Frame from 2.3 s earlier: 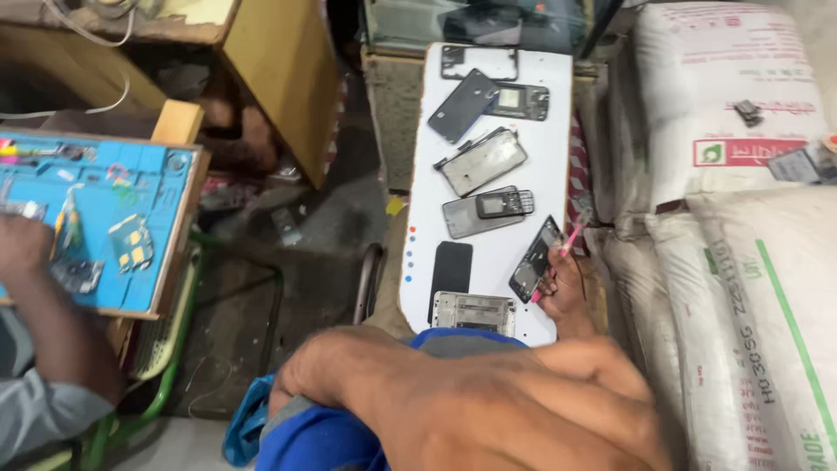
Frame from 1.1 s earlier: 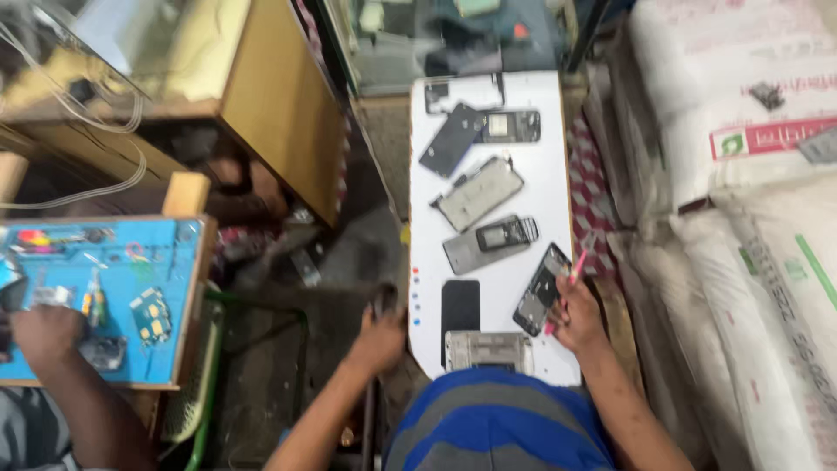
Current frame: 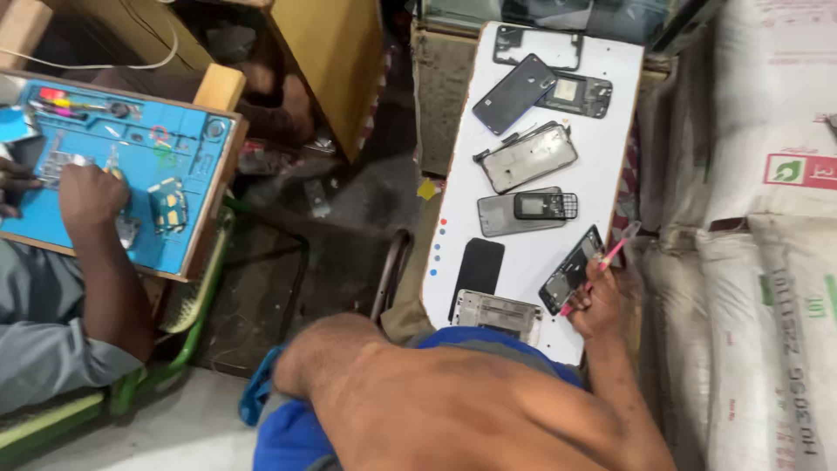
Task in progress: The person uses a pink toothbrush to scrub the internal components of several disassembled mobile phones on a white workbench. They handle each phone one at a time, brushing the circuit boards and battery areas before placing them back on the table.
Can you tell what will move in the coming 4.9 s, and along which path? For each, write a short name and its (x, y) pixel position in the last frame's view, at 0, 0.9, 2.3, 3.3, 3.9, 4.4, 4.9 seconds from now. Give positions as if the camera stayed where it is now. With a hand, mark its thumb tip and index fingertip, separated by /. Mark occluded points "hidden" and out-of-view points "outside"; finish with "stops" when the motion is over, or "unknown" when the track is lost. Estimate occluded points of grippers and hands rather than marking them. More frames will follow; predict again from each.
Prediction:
pink toothbrush: (600, 268) (568, 246) (655, 243) (549, 236) (652, 266) (526, 286) (726, 261)
opened smartphone chassis with black battery area: (572, 270) (529, 284) (478, 202) (519, 234) (491, 225) (488, 207) (477, 212)
left hand: outside (546, 244)/(559, 220) (410, 148)/(489, 140) (466, 202)/(548, 184) (430, 167)/(504, 154) (434, 162)/(487, 147) (421, 160)/(475, 143)
right hand: (598, 261)/(600, 268) (546, 264)/(552, 247) (650, 254)/(676, 234) (552, 254)/(544, 222) (648, 270)/(663, 250) (533, 291)/(534, 294) (712, 273)/(734, 249)

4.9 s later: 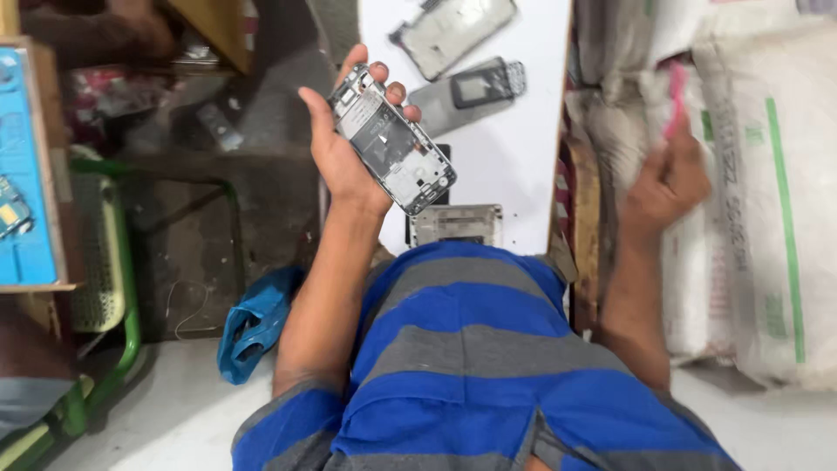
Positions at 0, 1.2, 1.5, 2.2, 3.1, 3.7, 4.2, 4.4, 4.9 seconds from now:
pink toothbrush: (674, 120) (538, 164) (616, 162) (493, 203) (465, 236) (462, 251) (534, 170) (502, 191) (483, 186)
opened smartphone chassis with black battery area: (391, 139) (417, 147) (388, 149) (423, 181) (439, 201) (447, 222) (464, 215) (465, 219) (462, 192)
left hand: (299, 90)/(361, 48) (328, 100)/(401, 72) (293, 98)/(367, 65) (382, 106)/(426, 110) (388, 111)/(454, 153) (399, 130)/(480, 183) (461, 189)/(511, 168) (481, 211)/(499, 157) (466, 186)/(477, 161)
right hand: (660, 137)/(680, 105) (534, 177)/(544, 183) (614, 169)/(615, 180) (505, 204)/(489, 194) (482, 232)/(477, 233) (466, 231)/(485, 230) (548, 183)/(554, 189) (514, 208)/(511, 187) (514, 197)/(518, 197)

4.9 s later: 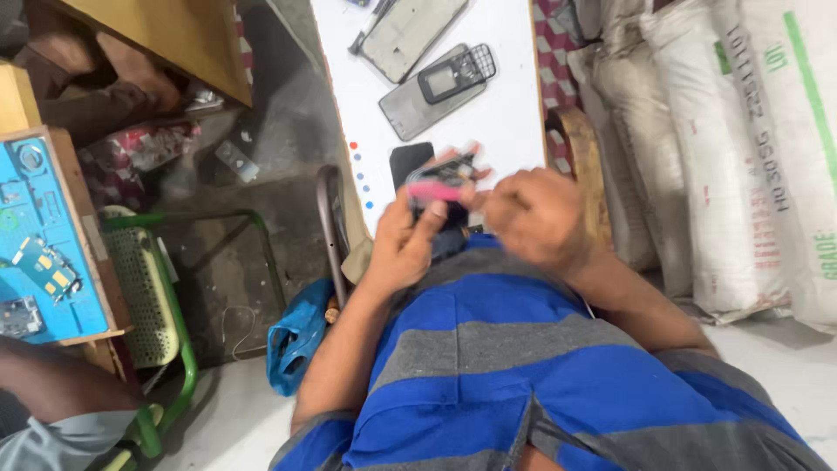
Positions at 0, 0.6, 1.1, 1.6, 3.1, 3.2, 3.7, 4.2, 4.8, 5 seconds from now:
pink toothbrush: (464, 196) (472, 174) (492, 157) (504, 164) (522, 162) (497, 176) (490, 185) (485, 210) (562, 148) (492, 215)
opened smartphone chassis with black battery area: (442, 207) (447, 193) (450, 183) (459, 195) (398, 183) (406, 182) (416, 170) (417, 165) (416, 170) (411, 170)
left hand: (444, 201)/(454, 173) (444, 190)/(437, 137) (450, 185)/(454, 166) (459, 191)/(470, 161) (367, 166)/(396, 145) (370, 165)/(405, 143) (381, 167)/(411, 130) (410, 163)/(418, 133) (409, 167)/(414, 131) (406, 168)/(407, 132)
right hand: (498, 202)/(500, 202) (480, 185)/(478, 178) (507, 174)/(501, 153) (514, 182)/(510, 175) (525, 182)/(523, 153) (504, 197)/(495, 175) (508, 201)/(498, 199) (494, 224)/(474, 210) (556, 171)/(550, 169) (515, 212)/(514, 208)

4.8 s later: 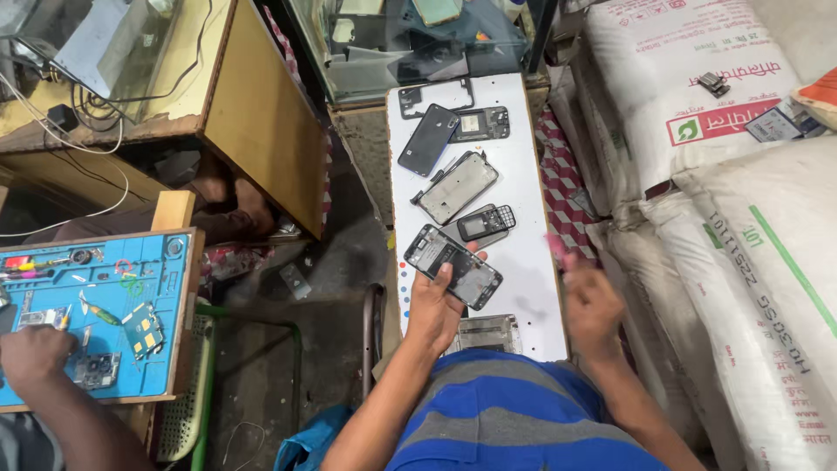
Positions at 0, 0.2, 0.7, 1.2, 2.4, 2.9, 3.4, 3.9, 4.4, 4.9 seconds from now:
pink toothbrush: (566, 263) (511, 310) (581, 257) (537, 287) (505, 290) (503, 295) (548, 264) (518, 289) (513, 291) (513, 295)
opened smartphone chassis with black battery area: (452, 267) (449, 267) (444, 265) (423, 239) (435, 248) (434, 249) (451, 269) (453, 270) (451, 273) (461, 277)
left hand: (448, 262)/(453, 240) (446, 264)/(447, 241) (436, 252)/(440, 232) (417, 242)/(414, 216) (432, 250)/(423, 223) (431, 247)/(423, 223) (447, 263)/(445, 241) (451, 264)/(452, 245) (450, 264)/(454, 246) (457, 267)/(463, 251)
right hand: (563, 280)/(557, 278) (530, 309)/(529, 305) (579, 268)/(584, 277) (537, 306)/(538, 304) (522, 310)/(504, 288) (525, 309)/(504, 287) (554, 289)/(550, 276) (526, 312)/(514, 302) (519, 317)/(520, 320) (521, 324)/(522, 326)

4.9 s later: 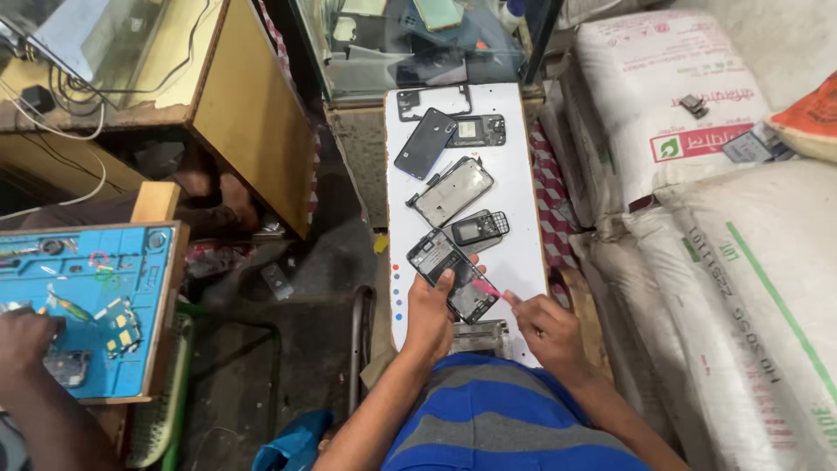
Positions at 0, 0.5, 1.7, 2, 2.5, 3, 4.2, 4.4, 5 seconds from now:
pink toothbrush: (504, 296) (506, 310) (571, 273) (481, 324) (596, 232) (535, 269) (525, 268) stops
opened smartphone chassis with black battery area: (452, 276) (444, 271) (400, 257) (436, 279) (457, 289) (461, 290) (469, 294) stops
left hand: (450, 265)/(456, 250) (442, 262)/(441, 242) (392, 251)/(402, 243) (445, 272)/(426, 244) (467, 289)/(446, 249) (474, 297)/(456, 265) (480, 302)/(462, 293) stops
right hand: (510, 324)/(511, 326) (509, 324)/(515, 326) (574, 283)/(570, 270) (501, 316)/(505, 313) (594, 248)/(593, 242) (538, 275)/(550, 292) (492, 286)/(492, 266) (496, 287)/(494, 268) (499, 283)/(497, 279)

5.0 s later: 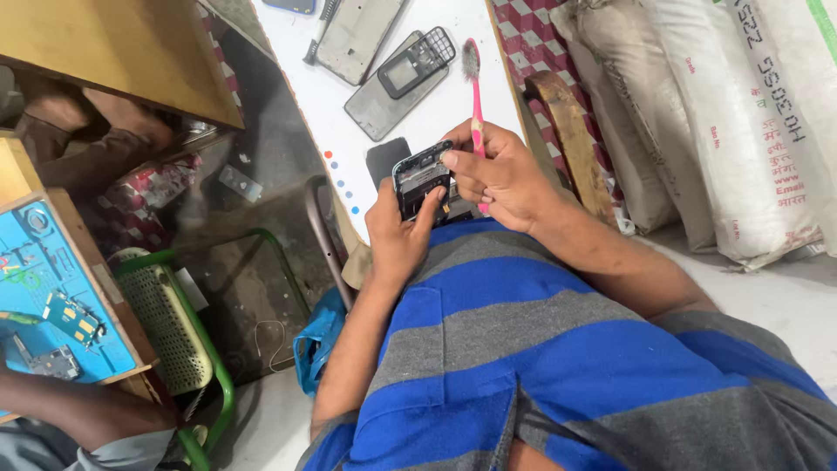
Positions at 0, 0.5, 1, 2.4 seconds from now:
pink toothbrush: (477, 128) (483, 129) (493, 125) (482, 103)
opened smartphone chassis with black battery area: (424, 183) (423, 188) (427, 184) (440, 171)
left hand: (440, 188)/(415, 184) (442, 193)/(422, 175) (444, 191)/(421, 183) (383, 197)/(349, 163)
right hand: (451, 158)/(449, 151) (451, 166)/(447, 144) (454, 161)/(452, 147) (457, 143)/(460, 129)

